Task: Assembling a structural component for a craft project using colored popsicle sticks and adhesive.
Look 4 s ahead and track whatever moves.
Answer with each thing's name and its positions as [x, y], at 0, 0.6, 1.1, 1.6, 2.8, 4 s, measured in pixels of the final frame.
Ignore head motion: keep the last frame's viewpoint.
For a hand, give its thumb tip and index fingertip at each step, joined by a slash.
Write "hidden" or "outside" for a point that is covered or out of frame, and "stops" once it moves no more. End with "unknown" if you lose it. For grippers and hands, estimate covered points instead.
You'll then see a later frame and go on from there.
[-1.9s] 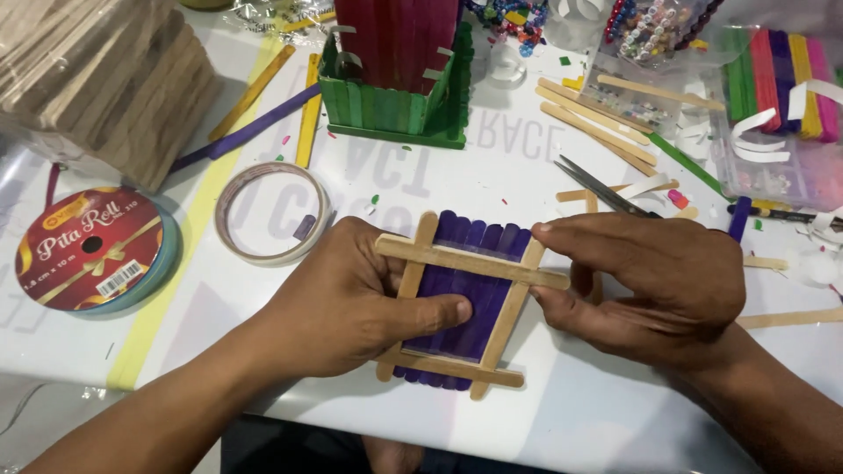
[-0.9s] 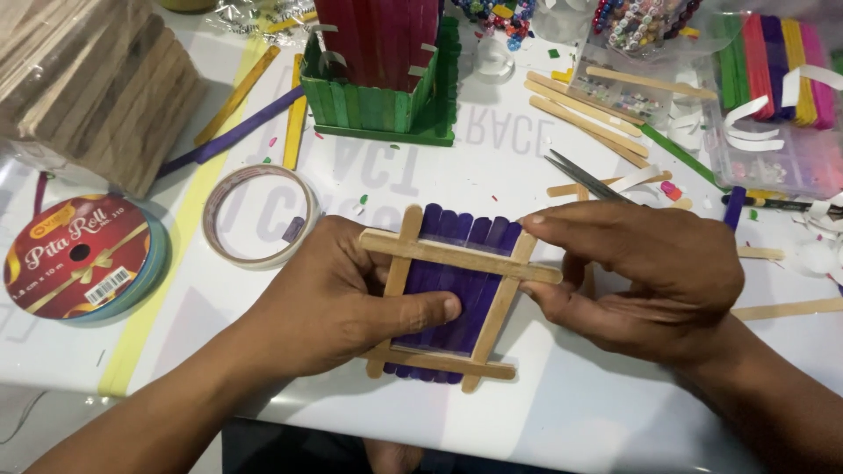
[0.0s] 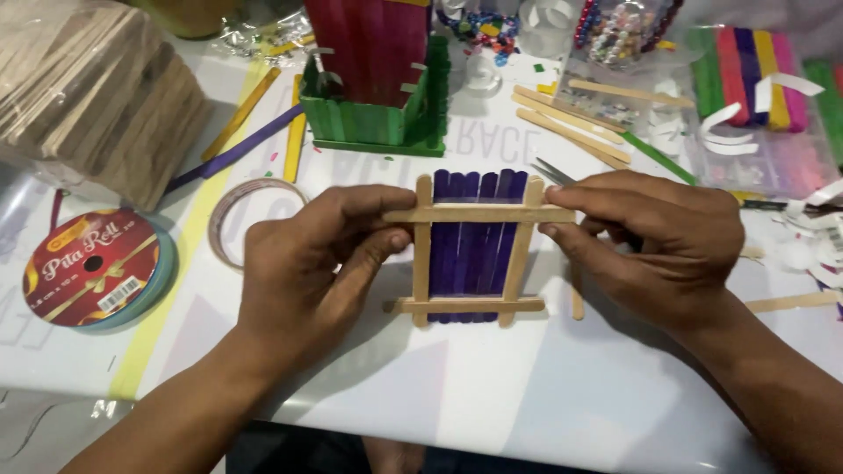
purple popsicle stick panel with wooden frame: [472, 250] [455, 263] [458, 268] [458, 268] [442, 89] [400, 67]
left hand: [403, 234]/[401, 199] [397, 223]/[388, 194] [379, 226]/[381, 172] outside/[259, 5] [398, 89]/[391, 128] [345, 54]/[339, 104]
right hand: [547, 219]/[560, 192] [533, 236]/[544, 228] [512, 234]/[519, 194] [617, 163]/[604, 151] [594, 214]/[618, 161] [613, 183]/[635, 117]

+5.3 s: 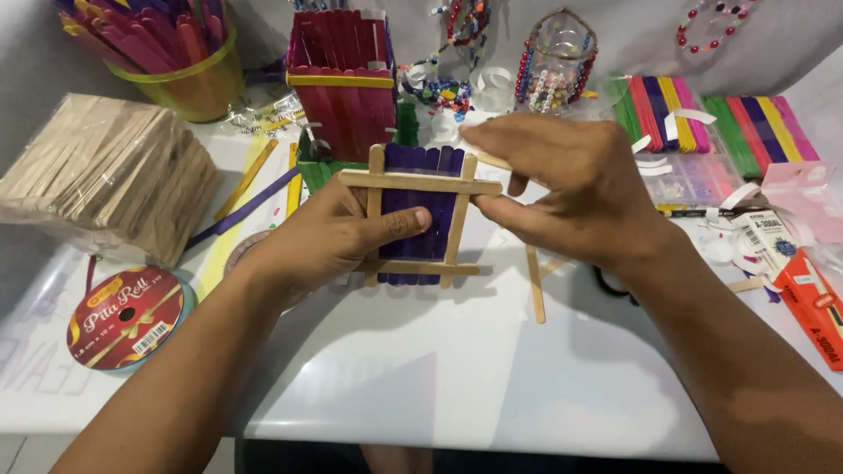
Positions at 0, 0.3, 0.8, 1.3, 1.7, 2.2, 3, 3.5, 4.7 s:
purple popsicle stick panel with wooden frame: [418, 216] [417, 218] [416, 219] [414, 217] [417, 212] [412, 210] [430, 195] [425, 211] [437, 290]
left hand: [433, 215]/[438, 208] [434, 219]/[441, 208] [434, 217]/[441, 206] [432, 217]/[438, 216] [433, 211]/[437, 203] [423, 211]/[440, 186] [354, 181]/[384, 143] [376, 176]/[390, 157] [371, 263]/[357, 268]
right hand: [475, 193]/[467, 135] [477, 186]/[468, 150] [478, 188]/[468, 154] [481, 179]/[470, 153] [472, 208]/[461, 136] [472, 180]/[484, 162] [487, 169]/[502, 164] [483, 180]/[499, 177] [473, 252]/[465, 242]

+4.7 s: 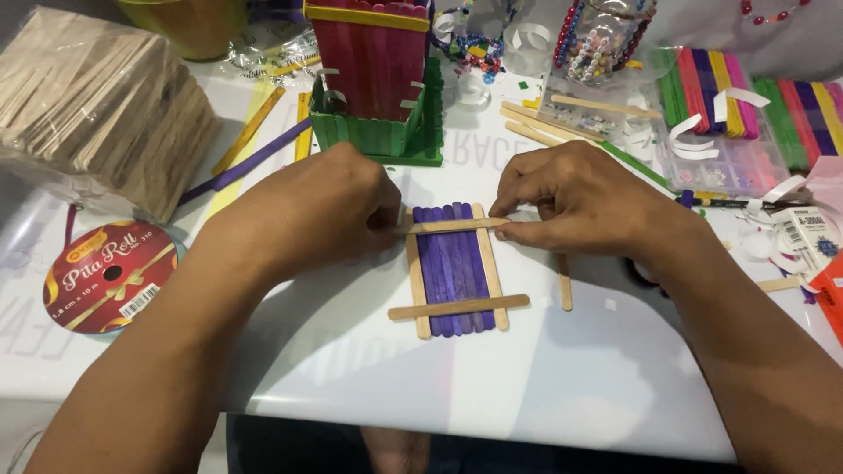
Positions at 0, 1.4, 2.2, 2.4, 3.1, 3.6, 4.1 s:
purple popsicle stick panel with wooden frame: [453, 270] [450, 269] [460, 264] [462, 263] [444, 285] [432, 258] [435, 263]
left hand: [390, 237]/[374, 241] [334, 273]/[348, 292] [381, 308]/[389, 311] [390, 307]/[401, 308] [442, 312]/[439, 263] [421, 247]/[400, 225] [443, 278]/[415, 235]
right hand: [501, 232]/[491, 220] [529, 323]/[540, 319] [533, 315]/[523, 304] [532, 318]/[515, 302] [510, 271]/[498, 272] [489, 315]/[458, 204] [471, 353]/[453, 195]

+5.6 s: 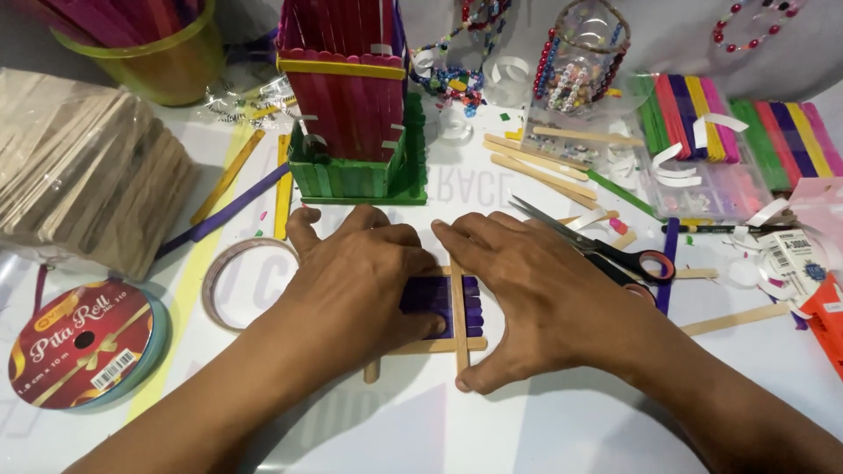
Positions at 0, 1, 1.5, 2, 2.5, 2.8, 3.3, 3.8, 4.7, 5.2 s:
purple popsicle stick panel with wooden frame: [424, 308] [437, 342] [439, 324] [439, 324] [439, 324] [439, 324] [439, 324] [439, 324] [439, 324] [443, 301]
plain wooden popsicle stick: hidden hidden hidden hidden [539, 188] [576, 142] [599, 147] [653, 120] [224, 107] [265, 144]
plain wooden popsicle stick: hidden hidden hidden hidden [537, 194] [568, 156] [554, 155] [571, 197] stops
left hand: [425, 322]/[413, 294] [422, 303]/[471, 311] [378, 164]/[381, 128] [375, 145]/[372, 120] [399, 162]/[398, 147] [414, 188]/[412, 164] [420, 210]/[412, 186] [207, 67]/[208, 45] [142, 57]/[155, 82] [223, 68]/[236, 74]
right hand: [465, 388]/[435, 223] [592, 231]/[564, 121] [584, 236]/[560, 212] [618, 170]/[612, 146] [585, 198]/[576, 197] [608, 177]/[607, 178] [630, 171]/[627, 158] [639, 171]/[649, 171] [526, 314]/[510, 274] [516, 323]/[522, 321]

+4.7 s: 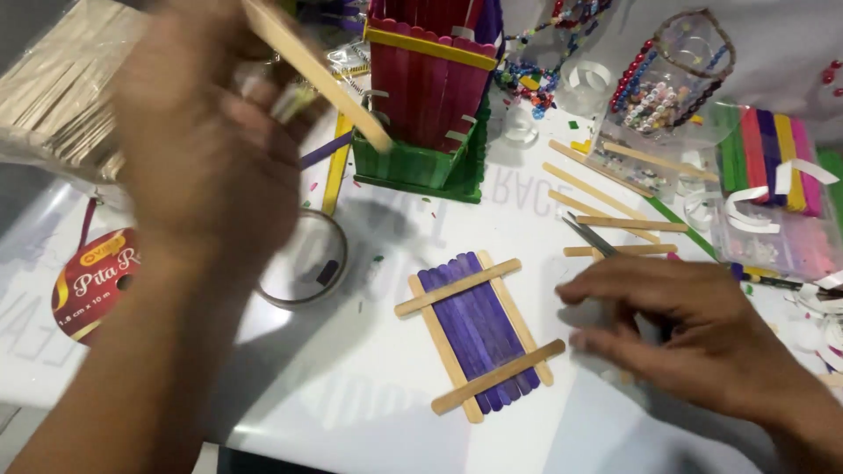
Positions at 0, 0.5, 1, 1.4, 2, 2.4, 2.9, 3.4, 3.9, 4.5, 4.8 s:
purple popsicle stick panel with wooden frame: [478, 333] [489, 310] [554, 227] [511, 260] [484, 297] [488, 308] stops
plain wooden popsicle stick: [316, 72] [347, 118] [381, 136] [382, 134] [386, 129] [388, 126] [447, 175] [454, 187] [527, 270] [432, 294] [434, 286]
left hand: [247, 5]/[252, 33] [322, 29]/[333, 38] [458, 187]/[459, 186] [414, 161]/[412, 180] [379, 109]/[398, 160] [382, 75]/[415, 84] [464, 159]/[469, 142] [469, 167]/[456, 153] [525, 236]/[517, 243] [451, 237]/[441, 233] [451, 222]/[446, 219]
right hand: [573, 339]/[563, 295] [562, 347]/[569, 347] [608, 300]/[622, 285] [574, 318]/[578, 309] [555, 344]/[549, 337] [557, 351]/[550, 348] [556, 354]/[549, 348] [561, 361]/[553, 346] [560, 342]/[566, 308] [615, 275]/[616, 257] [597, 289]/[598, 271]

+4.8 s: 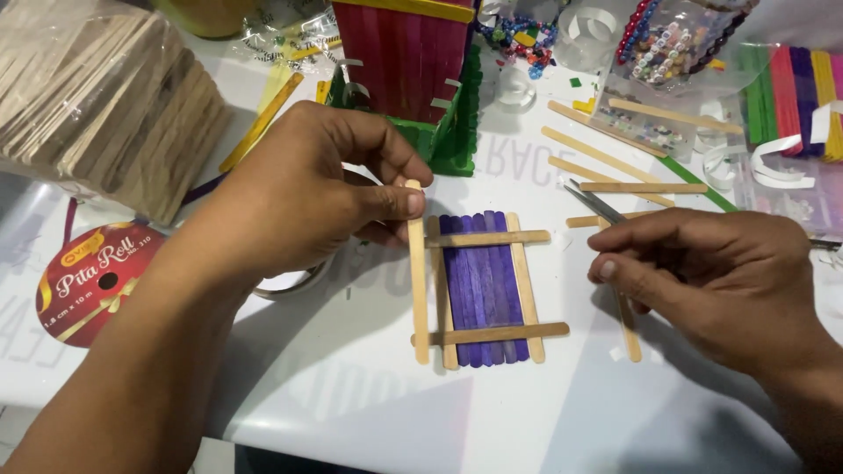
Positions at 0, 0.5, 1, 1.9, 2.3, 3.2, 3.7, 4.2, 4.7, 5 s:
plain wooden popsicle stick: [418, 271] [441, 298] [452, 293] [437, 288] [431, 283] [436, 296] stops
left hand: [432, 201]/[426, 198] [446, 222]/[446, 230] [457, 214]/[448, 221] [419, 209]/[442, 200] [409, 220]/[436, 217] [422, 223]/[434, 230] [407, 214]/[437, 226] [421, 222]/[426, 232] [414, 229]/[423, 237] [416, 227]/[423, 238]
right hand: [600, 264]/[600, 244] [515, 389]/[519, 351] [453, 390]/[469, 356] [440, 362]/[458, 358] [435, 350]/[444, 364] [434, 369]/[450, 354] [437, 356]/[458, 341] [438, 359]/[458, 356] [443, 348]/[449, 361] [439, 355]/[455, 362]

